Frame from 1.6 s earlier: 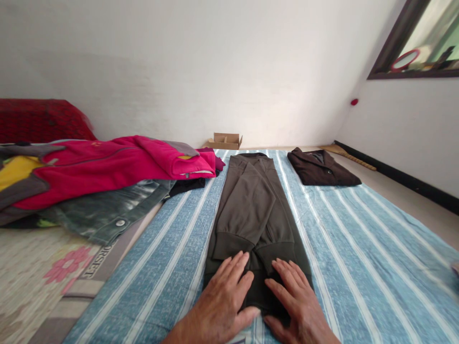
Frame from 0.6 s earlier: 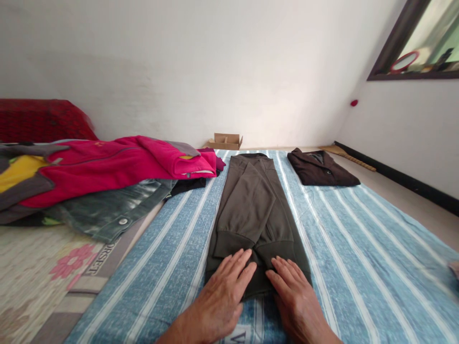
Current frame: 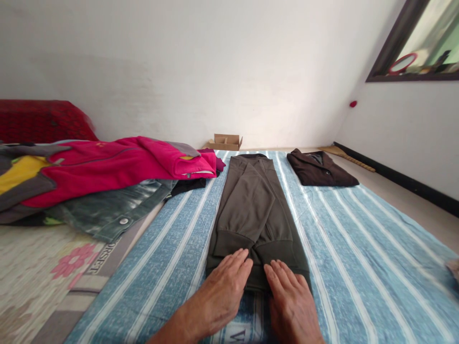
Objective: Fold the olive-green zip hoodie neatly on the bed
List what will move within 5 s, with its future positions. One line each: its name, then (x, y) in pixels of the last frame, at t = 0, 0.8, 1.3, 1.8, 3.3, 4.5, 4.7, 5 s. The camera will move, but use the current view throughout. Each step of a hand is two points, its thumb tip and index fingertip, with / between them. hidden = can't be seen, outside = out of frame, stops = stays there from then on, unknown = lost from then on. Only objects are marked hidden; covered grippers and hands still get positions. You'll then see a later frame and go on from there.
olive-green zip hoodie: (255, 220) (255, 220) (255, 220) (255, 217) (252, 207) stops
left hand: (229, 286)/(254, 264) (234, 280)/(253, 255) (234, 283)/(254, 259) (237, 280)/(254, 267) (240, 271)/(248, 259) (229, 264)/(235, 267) (229, 264)/(235, 266) (230, 260)/(233, 265)
right hand: (280, 293)/(264, 268) (266, 311)/(261, 280) (273, 284)/(261, 263) (267, 273)/(260, 271) (258, 261)/(250, 259) (255, 262)/(247, 259) (249, 263)/(244, 257) (252, 261)/(245, 258)

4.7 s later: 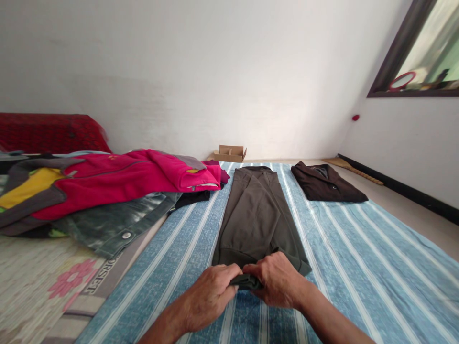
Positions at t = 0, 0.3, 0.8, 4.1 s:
left hand: (234, 288)/(240, 290) (236, 283)/(239, 289) (236, 283)/(240, 285) (229, 196)/(242, 203)
right hand: (255, 287)/(250, 280) (259, 285)/(251, 281) (263, 282)/(255, 279) (252, 187)/(252, 186)

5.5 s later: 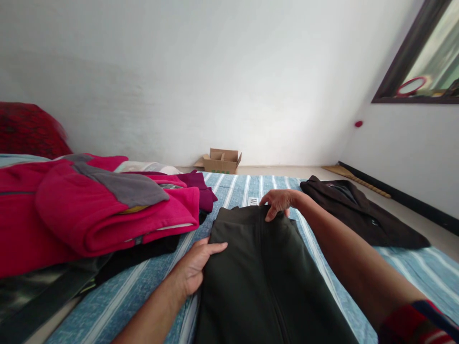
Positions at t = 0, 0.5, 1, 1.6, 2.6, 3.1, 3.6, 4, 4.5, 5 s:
olive-green zip hoodie: (265, 279) (266, 280) (265, 281) (269, 288) (271, 291) (269, 292) (273, 286) stops
left hand: (232, 246)/(231, 238) (233, 232)/(232, 226) (232, 227)/(230, 224) (228, 224)/(220, 232) (224, 222)/(219, 233) (222, 218)/(219, 230) (221, 224)/(217, 228) (230, 226)/(226, 222) (258, 251)/(244, 231) (280, 249)/(268, 229)
right hand: (269, 222)/(259, 210) (272, 217)/(268, 212) (282, 216)/(276, 210) (279, 212)/(276, 211) (290, 212)/(289, 206) (269, 230)/(268, 220) (258, 248)/(260, 226) (261, 262)/(264, 236) (263, 318)/(269, 276) outside/(251, 322)

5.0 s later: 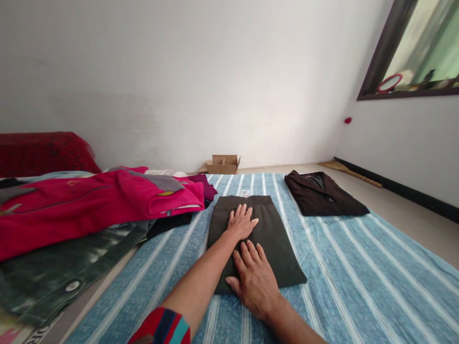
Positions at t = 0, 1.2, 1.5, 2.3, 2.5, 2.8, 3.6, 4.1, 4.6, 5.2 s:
right hand: (227, 279)/(233, 252) (223, 291)/(225, 261) stops

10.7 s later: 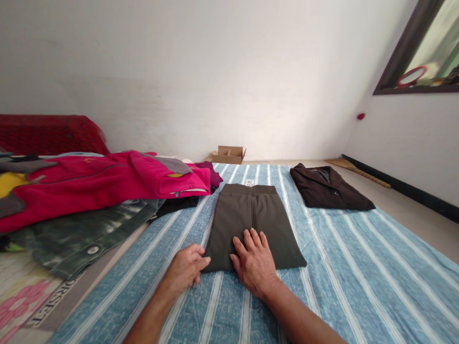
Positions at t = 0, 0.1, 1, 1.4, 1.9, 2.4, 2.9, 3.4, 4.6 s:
left hand: (214, 256)/(207, 255) (213, 257)/(206, 255) (214, 257)/(207, 255) (214, 257)/(207, 255) (213, 257)/(206, 255) (213, 257)/(207, 255) (213, 257)/(207, 255) (212, 257)/(205, 255) (239, 223)/(237, 214)

